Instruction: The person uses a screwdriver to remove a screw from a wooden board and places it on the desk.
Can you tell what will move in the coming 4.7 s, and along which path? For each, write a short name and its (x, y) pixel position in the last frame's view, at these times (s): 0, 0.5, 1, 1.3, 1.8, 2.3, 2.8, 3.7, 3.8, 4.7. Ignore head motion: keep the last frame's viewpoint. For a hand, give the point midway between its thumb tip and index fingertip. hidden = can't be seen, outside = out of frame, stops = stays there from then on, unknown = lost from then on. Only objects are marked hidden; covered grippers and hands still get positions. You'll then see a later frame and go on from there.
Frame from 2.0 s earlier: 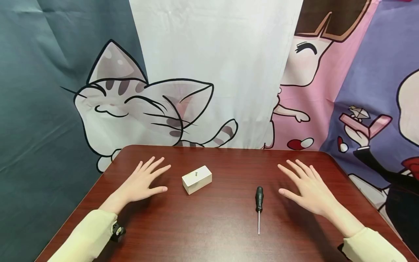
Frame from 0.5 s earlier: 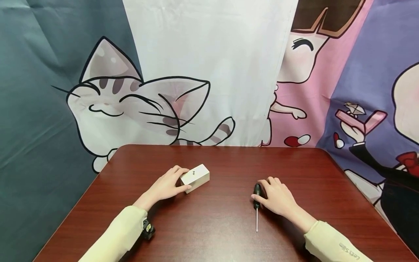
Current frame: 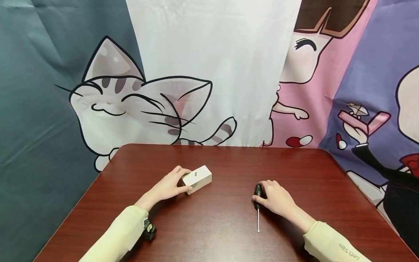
small pale wooden block: (197, 179) (199, 181) (203, 183) (206, 186) (213, 190) (219, 193) (224, 196) (229, 200) stops
black-handled screwdriver: (258, 205) (264, 202) (262, 197) (258, 193) (255, 189) (248, 181) (242, 171) (238, 170) stops
small metal screw: (196, 174) (197, 175) (201, 178) (205, 180) (212, 185) (218, 188) (224, 191) (228, 194) stops
left hand: (191, 182) (192, 183) (194, 185) (198, 187) (204, 190) (210, 193) (216, 196) (220, 198) stops
right hand: (257, 194) (257, 193) (256, 187) (253, 182) (250, 175) (247, 166) (245, 158) (242, 158) (243, 158) (238, 158)

